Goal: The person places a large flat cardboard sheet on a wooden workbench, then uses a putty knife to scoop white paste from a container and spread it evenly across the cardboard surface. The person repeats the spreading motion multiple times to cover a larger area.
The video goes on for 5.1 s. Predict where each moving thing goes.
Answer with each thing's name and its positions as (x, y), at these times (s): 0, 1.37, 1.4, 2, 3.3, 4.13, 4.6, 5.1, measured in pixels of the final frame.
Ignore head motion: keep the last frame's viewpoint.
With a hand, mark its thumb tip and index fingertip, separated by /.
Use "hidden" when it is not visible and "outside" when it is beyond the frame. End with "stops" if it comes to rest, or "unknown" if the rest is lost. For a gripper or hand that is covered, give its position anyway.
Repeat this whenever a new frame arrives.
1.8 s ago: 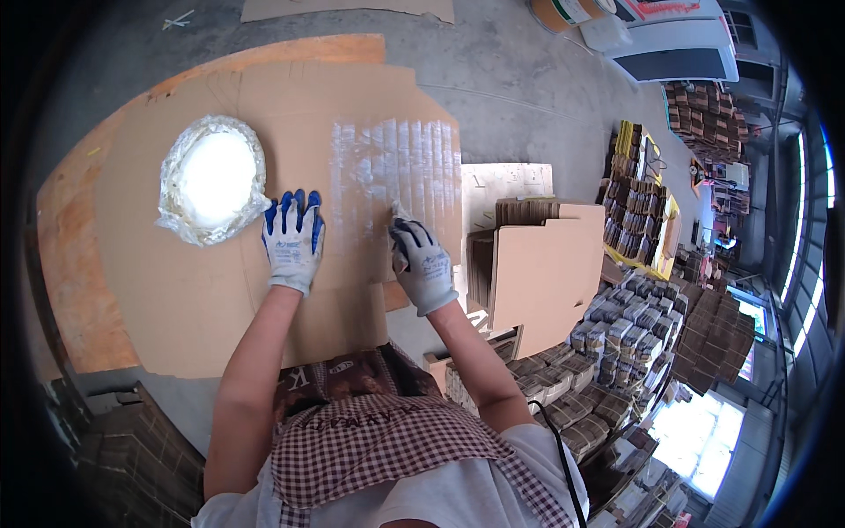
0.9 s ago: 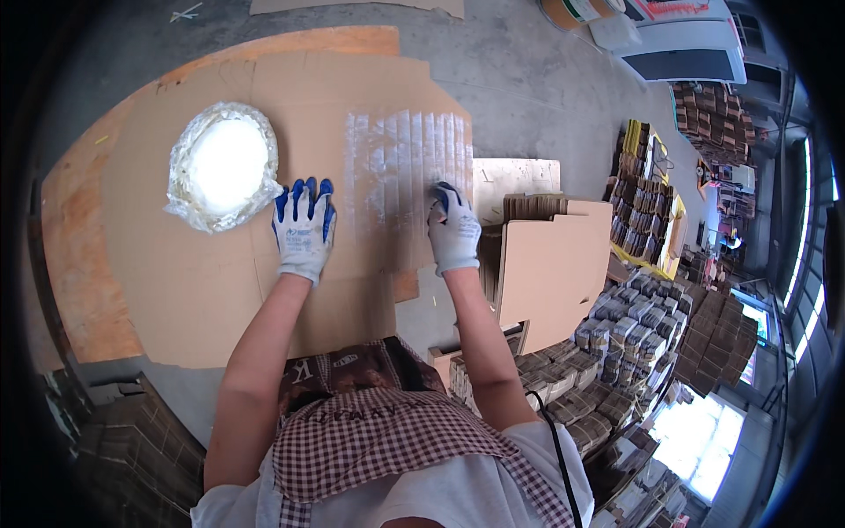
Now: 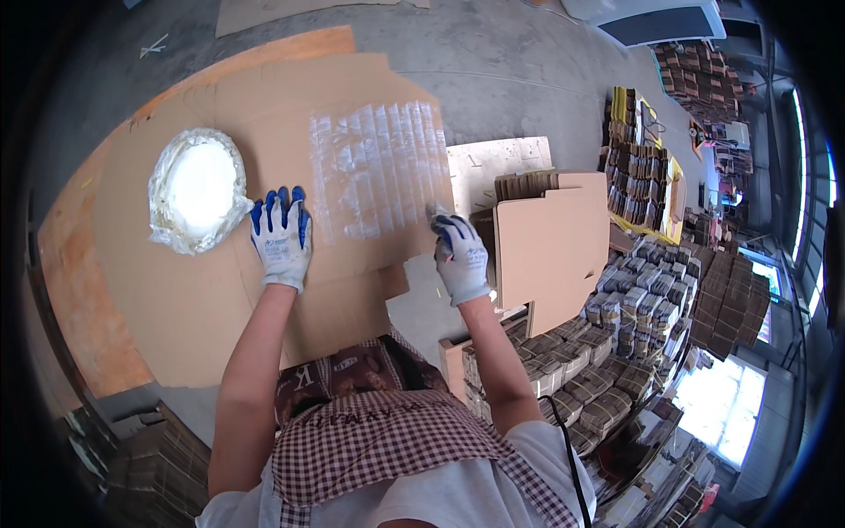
paste brush with red-tipped handle: (440, 220) (480, 215) (479, 211) (376, 245) (343, 169) (343, 121) (326, 112) (353, 115)
right hand: (444, 239)/(436, 224) (467, 216)/(480, 203) (471, 215)/(485, 202) (368, 255)/(378, 232) (338, 179)/(337, 156) (335, 139)/(337, 119) (326, 125)/(328, 105) (335, 126)/(352, 107)

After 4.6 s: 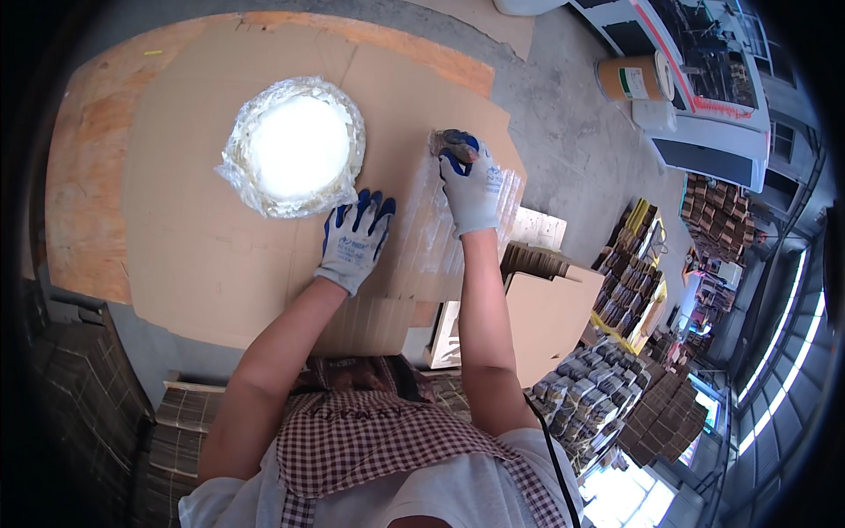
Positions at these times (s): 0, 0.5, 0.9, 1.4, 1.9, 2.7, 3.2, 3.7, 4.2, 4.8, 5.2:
paste brush with red-tipped handle: (452, 147) (475, 165) (488, 161) (465, 166) (474, 196) (454, 227) (496, 205) (494, 206) (519, 178) (517, 174) (533, 177)
right hand: (447, 159)/(455, 140) (456, 166)/(476, 156) (475, 153)/(492, 158) (462, 169)/(479, 164) (462, 202)/(477, 188) (451, 227)/(463, 209) (487, 208)/(502, 196) (484, 209)/(500, 202) (509, 170)/(526, 177) (508, 169)/(525, 175) (521, 169)/(542, 175)

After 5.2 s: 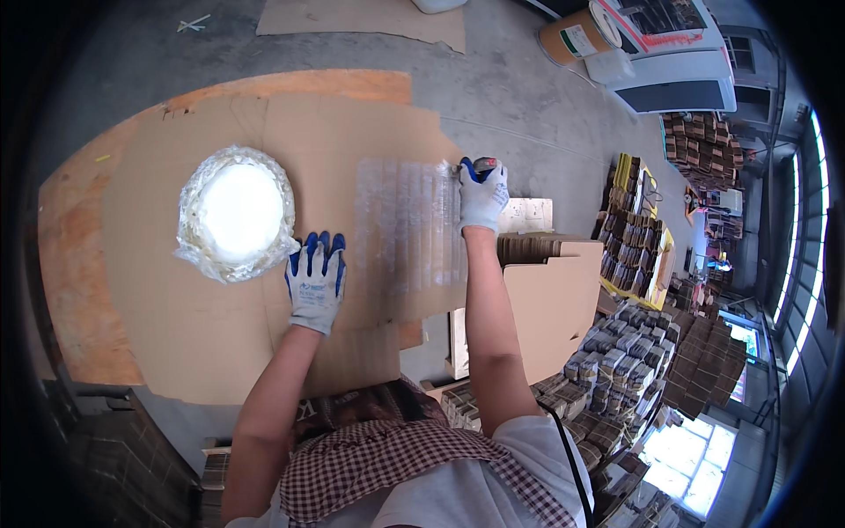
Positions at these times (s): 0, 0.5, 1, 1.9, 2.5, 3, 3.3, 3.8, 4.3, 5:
paste brush with red-tipped handle: (479, 166) (492, 173) (411, 273) (390, 308) (437, 285) (465, 225) (453, 214) (484, 191) (474, 200) (470, 192)
right hand: (464, 162)/(488, 161) (480, 169)/(500, 169) (404, 277)/(418, 259) (381, 311)/(396, 291) (430, 288)/(448, 275) (452, 226)/(461, 218) (452, 216)/(462, 208) (472, 195)/(479, 186) (463, 204)/(473, 190) (461, 196)/(469, 185)

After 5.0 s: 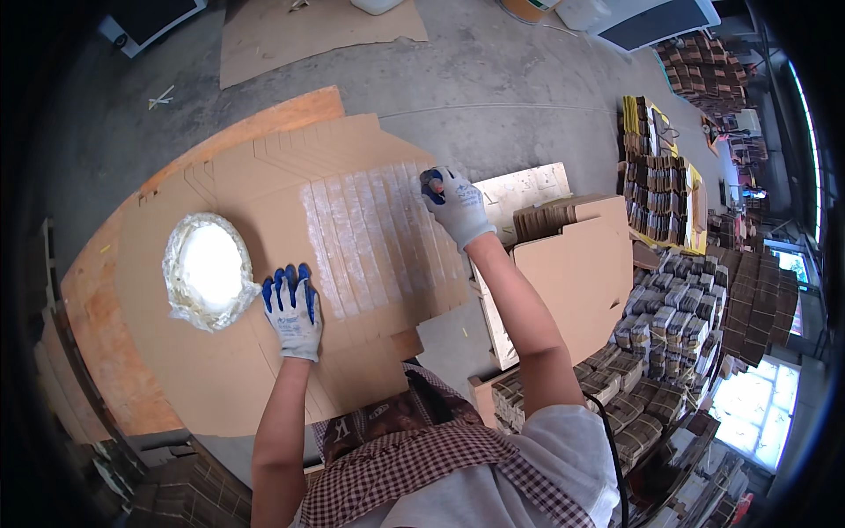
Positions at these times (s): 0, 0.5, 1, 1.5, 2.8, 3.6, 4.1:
paste brush with red-tipped handle: (433, 183) (457, 159) (456, 166) (476, 220) (473, 273) (445, 286) (411, 265)
right hand: (424, 191)/(431, 176) (447, 156)/(469, 150) (444, 168)/(462, 159) (465, 226)/(474, 213) (460, 274)/(476, 263) (434, 286)/(448, 271) (403, 276)/(408, 256)

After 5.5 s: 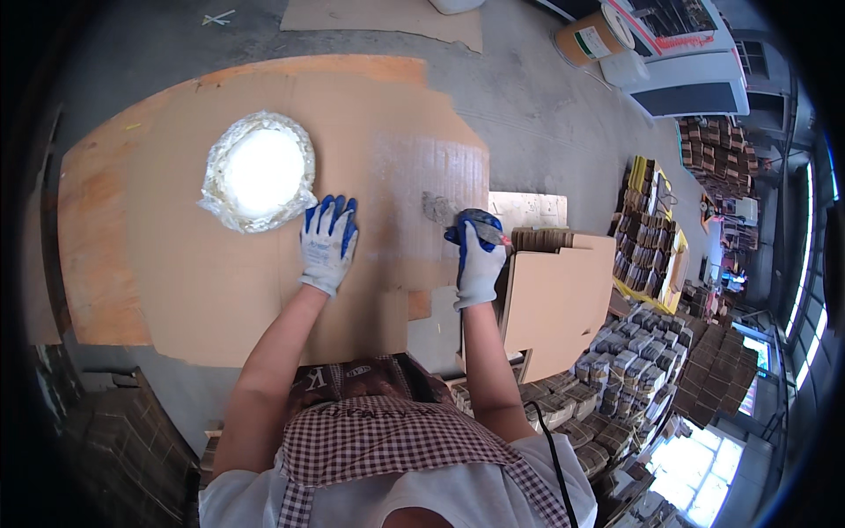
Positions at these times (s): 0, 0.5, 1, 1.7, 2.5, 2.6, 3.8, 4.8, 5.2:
plastic-lined bowl of white paste: (260, 172) (260, 172) (214, 243) (175, 489) hidden hidden hidden hidden hidden
paste brush with red-tipped handle: (462, 219) (343, 114) (263, 162) (108, 389) hidden hidden hidden hidden hidden
left hand: (355, 229)/(355, 202) (220, 233)/(221, 218) (200, 255)/(194, 234) (182, 492)/(170, 470) unknown
right hand: (467, 222)/(469, 215) (369, 113)/(358, 107) (293, 142)/(275, 141) (97, 378)/(101, 382) unknown

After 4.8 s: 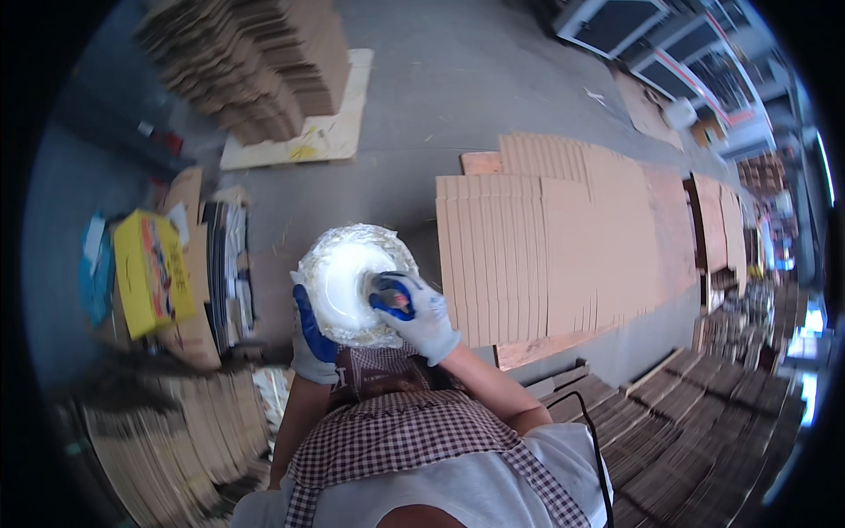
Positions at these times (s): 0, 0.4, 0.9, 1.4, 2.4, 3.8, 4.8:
plastic-lined bowl of white paste: (357, 282) (356, 175) (457, 130) (531, 163) (591, 215) stops
paste brush with red-tipped handle: (385, 292) (403, 201) (461, 165) (464, 211) (452, 245) (392, 242) (481, 255)
left hand: (295, 285)/(328, 263) (311, 145)/(340, 145) (438, 82)/(456, 101) (546, 119)/(552, 149) (545, 203)/(562, 214) (516, 221)/(528, 237) (509, 223)/(522, 240)
right hand: (380, 307)/(388, 276) (427, 205)/(423, 199) (484, 184)/(469, 175) (457, 236)/(461, 223) (433, 257)/(439, 257) (406, 234)/(398, 250) (486, 261)/(477, 262)

